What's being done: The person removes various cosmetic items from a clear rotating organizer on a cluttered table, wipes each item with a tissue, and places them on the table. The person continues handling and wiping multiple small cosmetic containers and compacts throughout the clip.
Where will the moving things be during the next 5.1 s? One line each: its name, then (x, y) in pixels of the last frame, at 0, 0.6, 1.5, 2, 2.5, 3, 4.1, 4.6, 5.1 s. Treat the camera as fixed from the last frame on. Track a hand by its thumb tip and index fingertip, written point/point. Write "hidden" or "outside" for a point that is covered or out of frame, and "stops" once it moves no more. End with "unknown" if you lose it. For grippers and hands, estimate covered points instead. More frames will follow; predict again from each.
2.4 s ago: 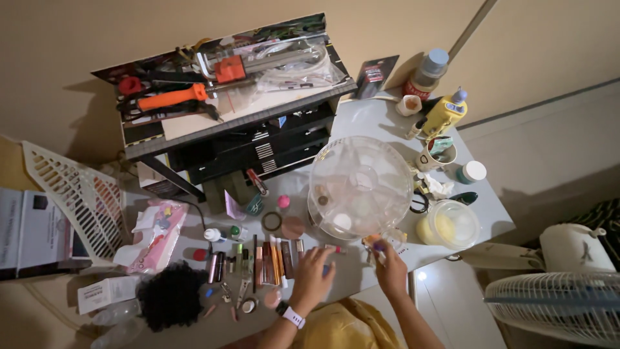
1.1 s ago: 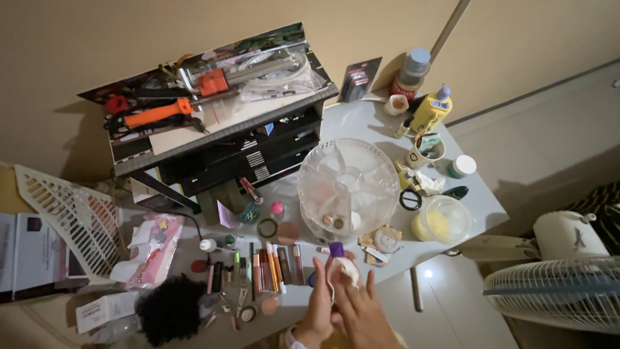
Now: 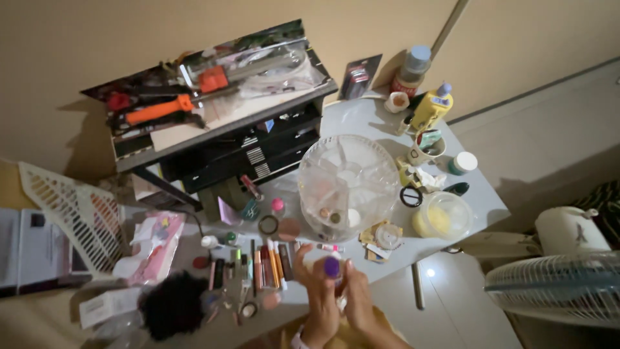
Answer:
white wiping tissue: (340, 294) (359, 294) (348, 265) (358, 238) (373, 246) hidden (350, 265) (348, 240) (332, 267)
purple-capped bottle: (331, 269) (353, 288) (197, 336) (210, 329) stops
amber jar with white lid: (352, 217) (352, 217) hidden hidden hidden (372, 225) (349, 270) (339, 263) (309, 262)
left hand: (325, 276)/(331, 258) (350, 295)/(355, 280) (210, 331)/(205, 331) (215, 323)/(182, 336) (325, 265)/(318, 237) (330, 262)/(324, 231) (358, 288)/(353, 281) (325, 279)/(334, 256) (321, 287)/(320, 256)
right hand: (352, 260)/(340, 287) (358, 270)/(354, 287) (337, 266)/(335, 260) (345, 235)/(356, 238) (364, 238)/(367, 232) (363, 230)/(373, 219) (351, 283)/(346, 248) (371, 262)/(360, 240) (338, 282)/(333, 264)

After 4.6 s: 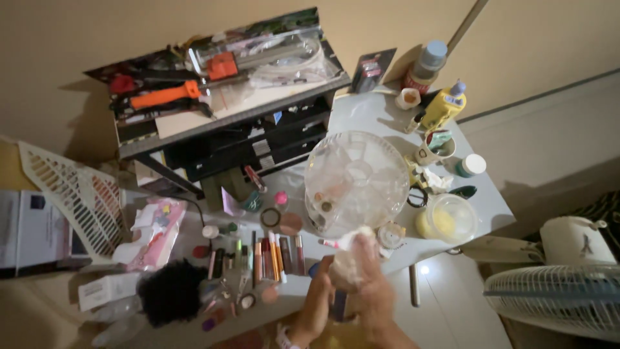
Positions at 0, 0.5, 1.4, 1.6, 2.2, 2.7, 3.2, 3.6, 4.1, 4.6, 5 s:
white wiping tissue: (355, 244) (337, 270) (345, 303) (348, 296) (357, 277) (363, 263) (360, 253) (366, 256) (376, 262) (354, 258) (367, 230)
amber jar with white lid: (346, 269) (314, 265) (324, 279) (337, 288) (330, 285) (333, 281) stops
clear glass perfume bottle: hidden hidden hidden hidden hidden hidden hidden (350, 253) (354, 265) (348, 272) (378, 276)
left hand: (330, 282)/(340, 259) (327, 291)/(325, 259) (343, 289)/(318, 263) (349, 299)/(335, 271) (338, 297)/(323, 264) (356, 269)/(333, 232) (330, 259)/(336, 235) (319, 260)/(332, 233) (348, 255)/(364, 252) (325, 262)/(342, 256) (335, 259)/(392, 265)
right hand: (378, 267)/(366, 244) (342, 285)/(337, 266) (347, 272)/(342, 283) (358, 239)/(362, 241) (355, 232)/(360, 225) (359, 262)/(359, 257) (352, 253)/(355, 243) (355, 245)/(352, 235) (377, 257)/(368, 246) (337, 288)/(340, 254) (405, 232)/(374, 227)

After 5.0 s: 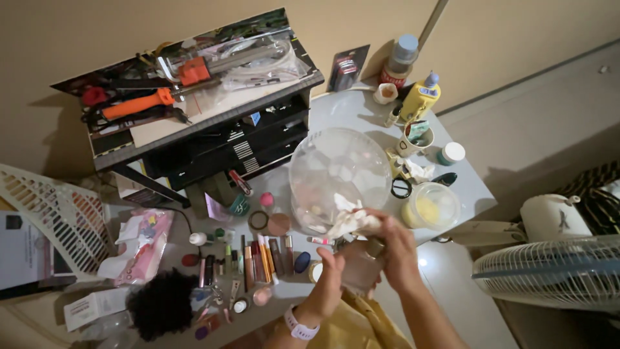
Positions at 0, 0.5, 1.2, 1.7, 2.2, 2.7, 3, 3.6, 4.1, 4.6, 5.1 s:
white wiping tissue: (351, 220) (345, 253) (403, 241) (405, 243) hidden hidden hidden (371, 282) (341, 252) (368, 279) (372, 275)
clear glass perfume bottle: (362, 264) (330, 259) (404, 236) (406, 233) stops
small gold-capped bottle: hidden hidden hidden hidden hidden hidden (314, 257) (334, 259) (348, 266) (337, 256) (328, 248)
left hand: (321, 252)/(378, 252) (335, 262)/(333, 244) (328, 246)/(328, 228) (342, 250)/(351, 236) (298, 251)/(323, 226) (305, 253)/(323, 226) (322, 254)/(324, 243) (346, 266)/(349, 260) (352, 276)/(351, 282) (316, 255)/(315, 243) (307, 235)/(313, 226)
right hand: (387, 219)/(358, 217) (355, 262)/(344, 241) (398, 240)/(406, 232) (404, 246)/(414, 232) (388, 246)/(385, 240) (341, 223)/(340, 210) (354, 244)/(355, 244) (367, 285)/(370, 267) (360, 261)/(346, 255) (362, 280)/(359, 278) (343, 260)/(345, 252)

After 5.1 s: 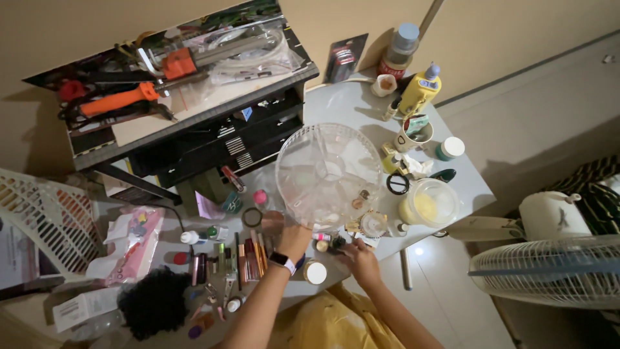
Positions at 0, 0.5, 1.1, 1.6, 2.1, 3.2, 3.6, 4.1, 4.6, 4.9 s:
white wiping tissue: (367, 274) (371, 271) (359, 259) (348, 248) (354, 269) hidden hidden hidden (353, 269) (318, 262)
small pale pink jar: hidden hidden (326, 243) (344, 255) (352, 249) (330, 258) stops
rose-gold eyelash curler: hidden hidden hidden hidden hidden hidden hidden (338, 235) (334, 261) (326, 266)
left hand: (303, 232)/(309, 222) (306, 233)/(308, 236) (329, 251)/(324, 241) (342, 262)/(347, 251) (342, 255)/(342, 243) (318, 266)/(319, 260) (313, 271)/(316, 265) (328, 261)/(326, 249) (334, 260)/(340, 262) (328, 267)/(335, 272)
right hand: (338, 257)/(340, 249) (361, 263)/(364, 264) (383, 250)/(376, 235) (333, 284)/(343, 258) (349, 258)/(344, 249) (342, 231)/(348, 240) (341, 218)/(344, 215) (342, 241)/(345, 235) (351, 261)/(343, 250) (332, 262)/(323, 257)

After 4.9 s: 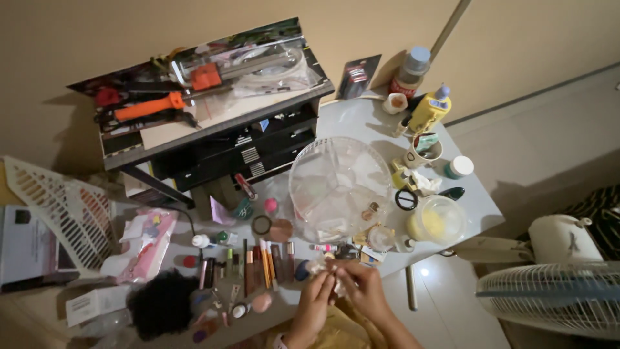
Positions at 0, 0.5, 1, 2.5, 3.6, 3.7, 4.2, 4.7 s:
clear rotating organizer: (340, 189) (340, 189) (340, 189) (348, 165) (351, 154) stops
white wiping tissue: (325, 270) (331, 272) (331, 290) hidden hidden hidden hidden hidden
rose-gold eyelash curler: (332, 275) (325, 264) (325, 277) (350, 263) stops
left hand: (334, 276)/(340, 282) (325, 267)/(330, 251) (311, 260)/(318, 245) (323, 234)/(312, 206) (344, 225)/(333, 209) (346, 225)/(332, 208) (345, 222)/(332, 210) (344, 231)/(333, 215)
right hand: (339, 271)/(329, 266) (338, 269)/(330, 260) (338, 286)/(326, 274) (362, 207)/(370, 202) (341, 201)/(340, 192) (340, 199)/(339, 189) (344, 195)/(344, 184) (355, 219)/(348, 218)

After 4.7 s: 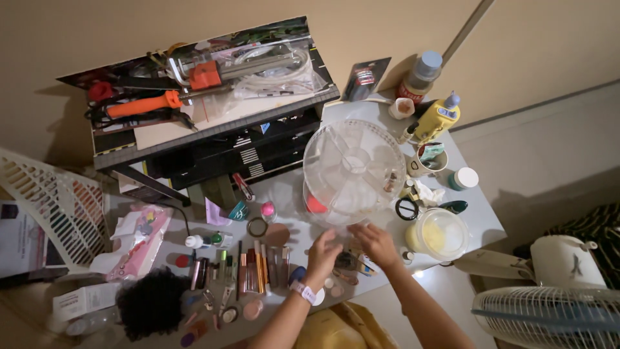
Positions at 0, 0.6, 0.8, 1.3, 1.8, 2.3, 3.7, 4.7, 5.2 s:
white wiping tissue: hidden hidden (370, 252) (370, 251) (325, 283) (337, 290) hidden hidden (345, 293)
small flat white-labeled box: (341, 236) (312, 248) (310, 236) stops
mint green compact: hidden hidden hidden hidden hidden hidden (320, 206) (339, 221) (336, 261)
left hand: (344, 248)/(333, 229) (308, 249)/(305, 239) (314, 249)/(301, 234) (325, 256)/(322, 248) (331, 261)/(326, 251) (215, 165)/(210, 162) (325, 252)/(327, 222) (339, 251)/(340, 226) (325, 248)/(342, 243)
right hand: (356, 236)/(349, 234) (363, 231)/(360, 228) (364, 228)/(359, 230) (355, 230)/(353, 222) (332, 251)/(329, 252) (340, 270)/(329, 265) (331, 227)/(338, 217) (334, 232)/(351, 227) (350, 277)/(356, 248)

